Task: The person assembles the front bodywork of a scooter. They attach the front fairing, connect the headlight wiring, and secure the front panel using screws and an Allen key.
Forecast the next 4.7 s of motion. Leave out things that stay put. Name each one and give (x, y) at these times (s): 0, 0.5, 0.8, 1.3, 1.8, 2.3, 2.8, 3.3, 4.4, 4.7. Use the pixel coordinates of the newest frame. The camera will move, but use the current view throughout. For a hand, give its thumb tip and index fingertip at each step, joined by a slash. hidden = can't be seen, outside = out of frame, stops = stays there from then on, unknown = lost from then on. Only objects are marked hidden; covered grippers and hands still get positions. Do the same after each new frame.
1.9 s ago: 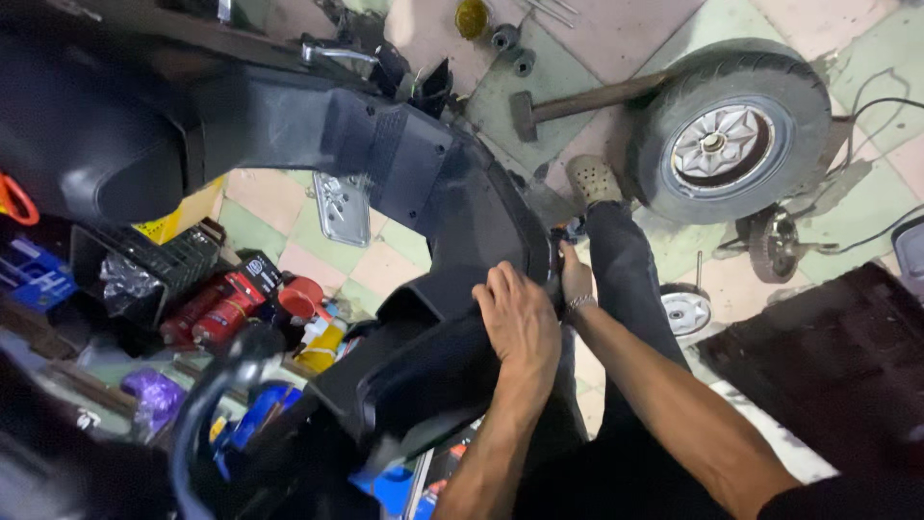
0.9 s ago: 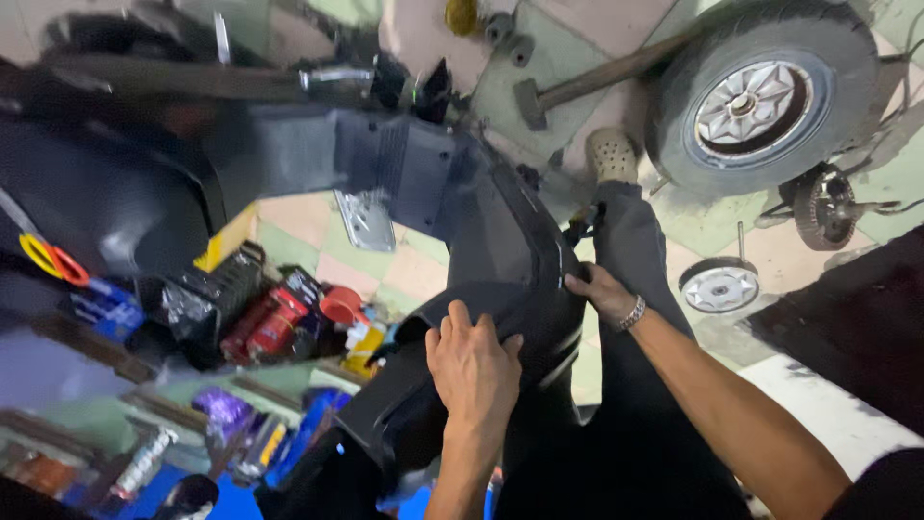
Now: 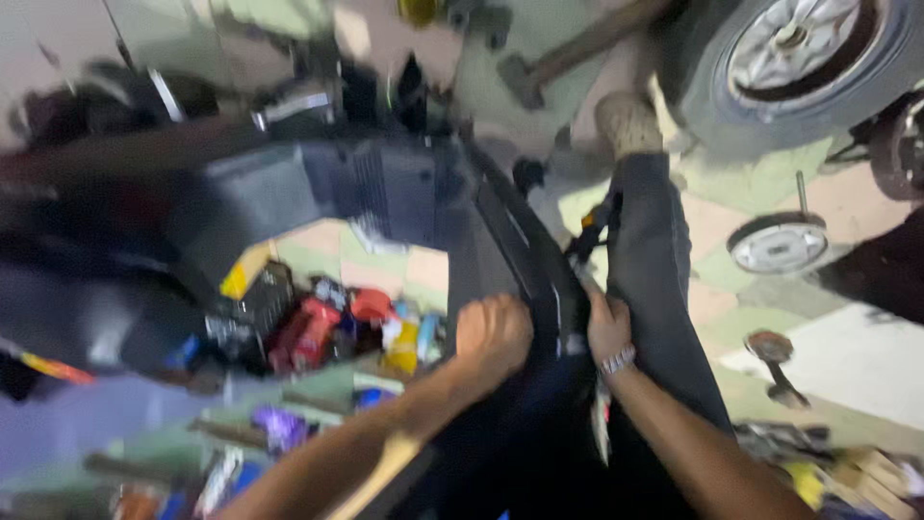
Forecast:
black front fairing panel: (505, 419) (493, 441) (457, 506) (462, 499) (476, 475) (501, 422) (502, 396) (504, 425) (586, 347) (592, 363)
left hand: (520, 317)/(512, 318) (727, 326)/(700, 283) outside outside (462, 513)/(436, 507) (438, 462)/(426, 430) (434, 416)/(424, 393) (416, 432)/(401, 414) (495, 318)/(523, 281) (500, 305)/(539, 270)
right hand: (596, 285)/(584, 293) (561, 303)/(547, 277) (433, 453)/(403, 426) (437, 447)/(424, 411) (425, 439)/(403, 403) (450, 447)/(420, 395) (442, 415)/(425, 364) (348, 383)/(390, 356) (530, 475)/(510, 490) (551, 454)/(511, 434)

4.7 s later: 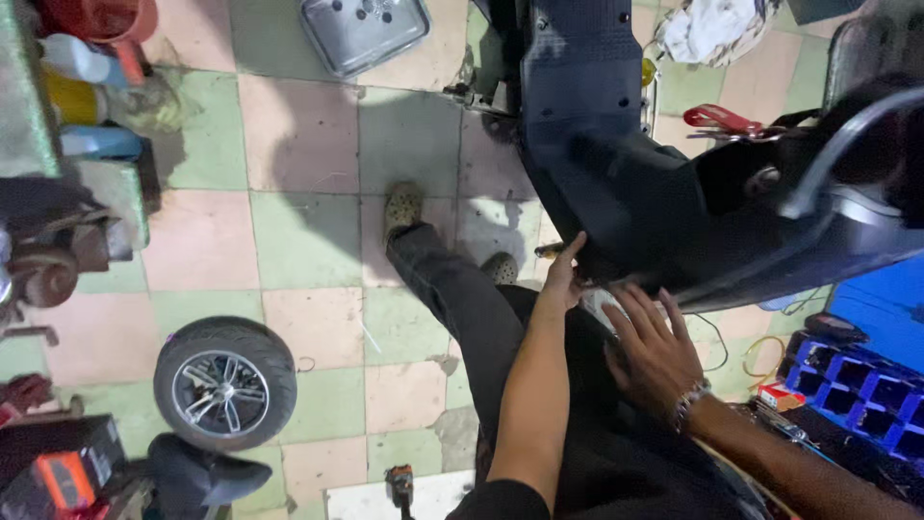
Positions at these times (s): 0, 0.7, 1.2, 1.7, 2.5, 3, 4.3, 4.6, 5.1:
black front fairing panel: (772, 274) (768, 292) (793, 306) (755, 306) (803, 270) (811, 224) (637, 271) (609, 267) (609, 274)
left hand: (583, 225)/(595, 238) (611, 256)/(602, 256) (587, 244)/(594, 252) (621, 241)/(622, 276) (631, 256)/(603, 254) (633, 206)/(638, 224) (571, 159)/(579, 164) (578, 182)/(574, 194) (570, 168)/(573, 176)
right hand: (612, 348)/(610, 303) (650, 308)/(635, 257) (644, 294)/(644, 271) (723, 287)/(742, 230) (703, 278)/(701, 221) (646, 217)/(668, 204) (541, 246)/(548, 240) (562, 212)/(563, 224) (581, 195)/(576, 216)

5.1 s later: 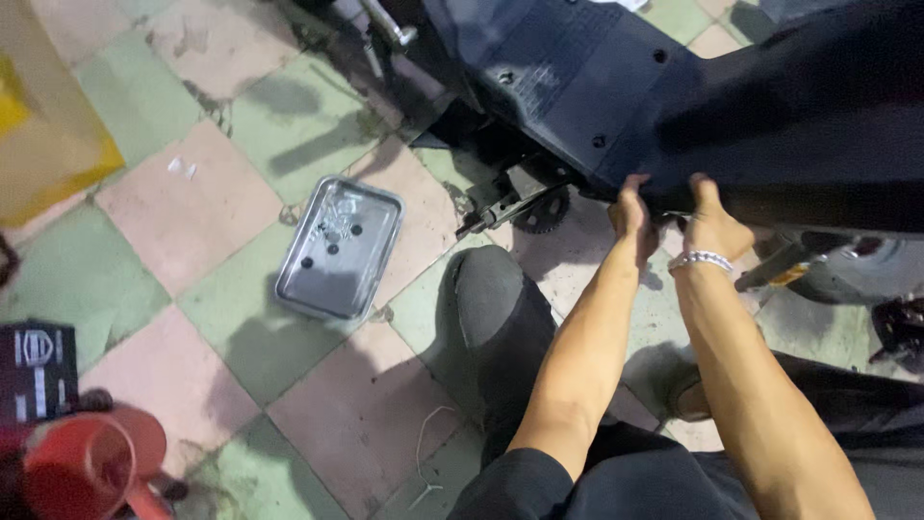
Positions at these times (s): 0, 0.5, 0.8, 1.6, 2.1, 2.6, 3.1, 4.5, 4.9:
black front fairing panel: (837, 217) outside outside outside outside outside outside outside outside
left hand: (641, 163)/(648, 169) (829, 274)/(796, 187) outside outside outside outside (745, 128)/(718, 107) (680, 432)/(669, 419) outside
right hand: (696, 169)/(707, 199) outside outside outside outside outside outside (823, 421)/(790, 418) outside/(911, 345)

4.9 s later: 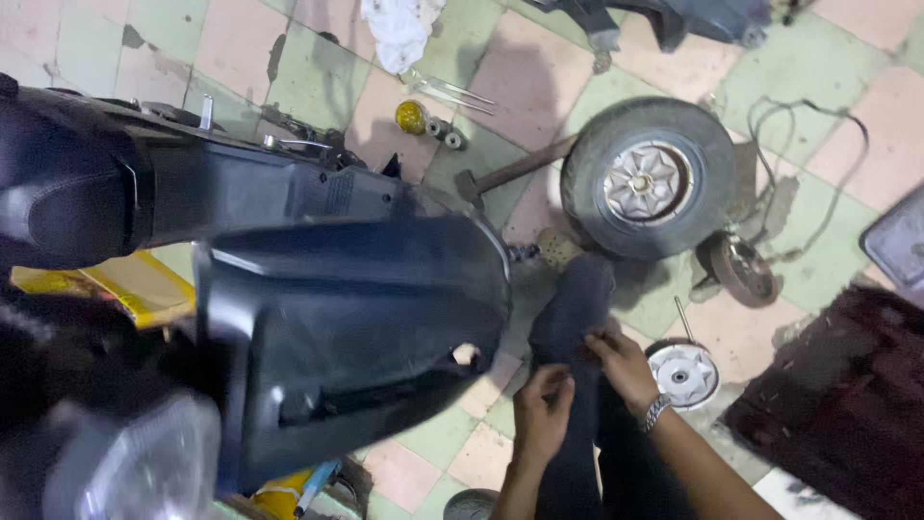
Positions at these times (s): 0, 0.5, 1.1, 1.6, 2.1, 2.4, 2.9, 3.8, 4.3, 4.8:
black front fairing panel: (354, 347) (362, 330) (377, 359) (388, 355) (355, 401) (363, 413) (357, 352) (375, 319) (350, 295) (350, 295)
left hand: (572, 379)/(568, 369) (580, 356)/(574, 351) (547, 285)/(533, 270) (460, 238)/(433, 244) (383, 258)/(378, 257) (430, 277)/(422, 273) (453, 250)/(434, 245) (500, 282)/(490, 280) (600, 356)/(593, 352) (471, 267)/(464, 260)
right hand: (591, 338)/(585, 335) (448, 236)/(465, 236) (510, 214)/(499, 232) (506, 258)/(505, 265) (521, 275)/(524, 271) (491, 276)/(489, 284) (446, 249)/(439, 237) (475, 208)/(470, 209) (592, 284)/(592, 274) (525, 240)/(512, 234)

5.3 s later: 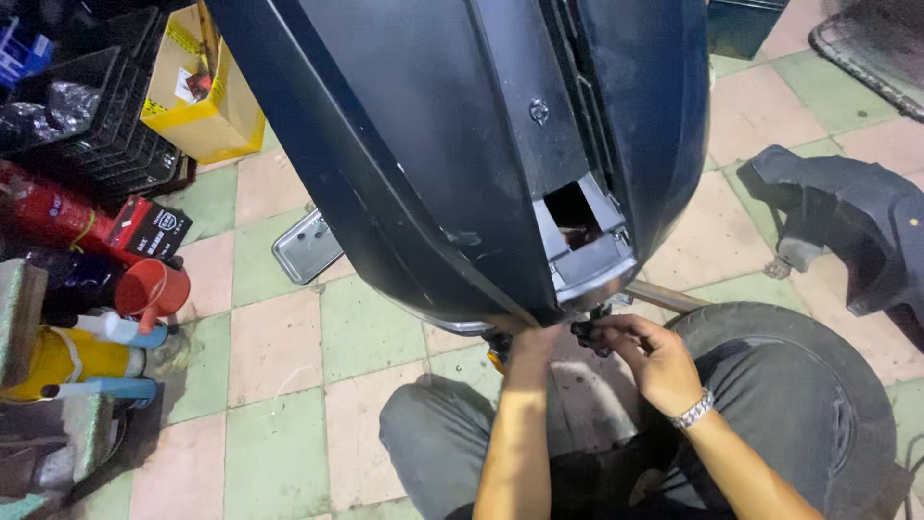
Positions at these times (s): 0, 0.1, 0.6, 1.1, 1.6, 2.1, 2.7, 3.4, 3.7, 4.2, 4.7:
large cream wiring plug: hidden hidden (565, 218) (573, 216) (605, 244) (594, 232) hidden hidden hidden hidden hidden
left hand: (556, 282)/(542, 259) (561, 288)/(549, 264) (534, 288)/(515, 270) (552, 263)/(535, 242) (540, 281)/(530, 255) (534, 323)/(522, 301) (525, 307)/(543, 296) (566, 308)/(568, 333) (548, 272)/(553, 285) (548, 203)/(561, 207) (540, 195)/(556, 189)
right hand: (610, 334)/(600, 325) (618, 336)/(607, 325) (641, 358)/(630, 349) (666, 351)/(653, 340) (616, 332)/(610, 308) (625, 324)/(613, 317) (602, 313)/(612, 279) (608, 301)/(619, 263) (626, 286)/(629, 250) (644, 304)/(642, 306) (620, 329)/(630, 316)

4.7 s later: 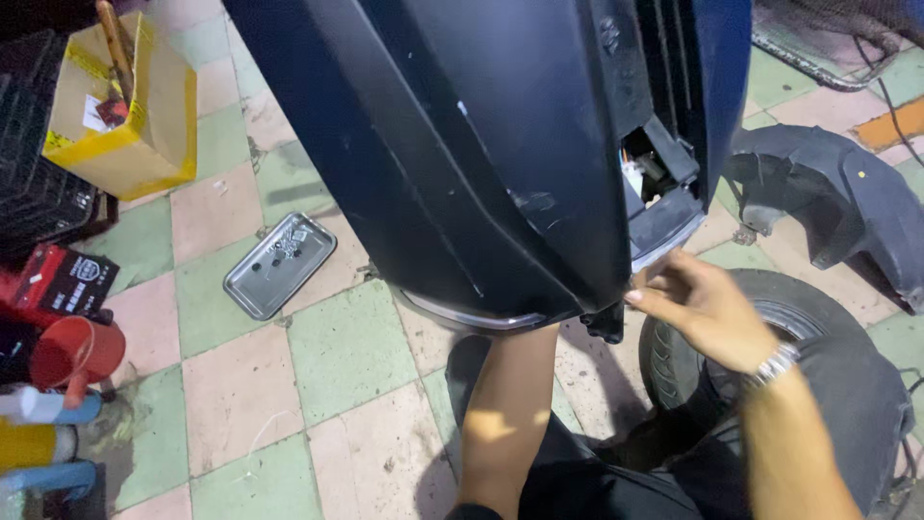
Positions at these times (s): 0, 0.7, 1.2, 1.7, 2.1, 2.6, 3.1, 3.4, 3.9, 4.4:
small white wire connector: (630, 170) (654, 159) (665, 112) (665, 131) (661, 140) (657, 146) (637, 168) stops
large cream wiring plug: hidden hidden (634, 185) (601, 176) (606, 181) (626, 186) hidden hidden hidden hidden
left hand: (528, 174)/(544, 165) (506, 197)/(526, 174) (573, 310)/(579, 292) (538, 245)/(536, 218) (497, 212)/(501, 174) (529, 253)/(554, 215) (538, 355)/(546, 347) (587, 377)/(589, 367) (611, 402)/(611, 395) (658, 470)/(660, 454)
right hand: (633, 300)/(639, 285) (648, 167)/(667, 148) (652, 111)/(667, 92) (657, 136)/(669, 119) (656, 142)/(663, 128) (647, 153)/(660, 133) (728, 199)/(744, 159) (871, 293)/(904, 258) (813, 273)/(825, 238) outside

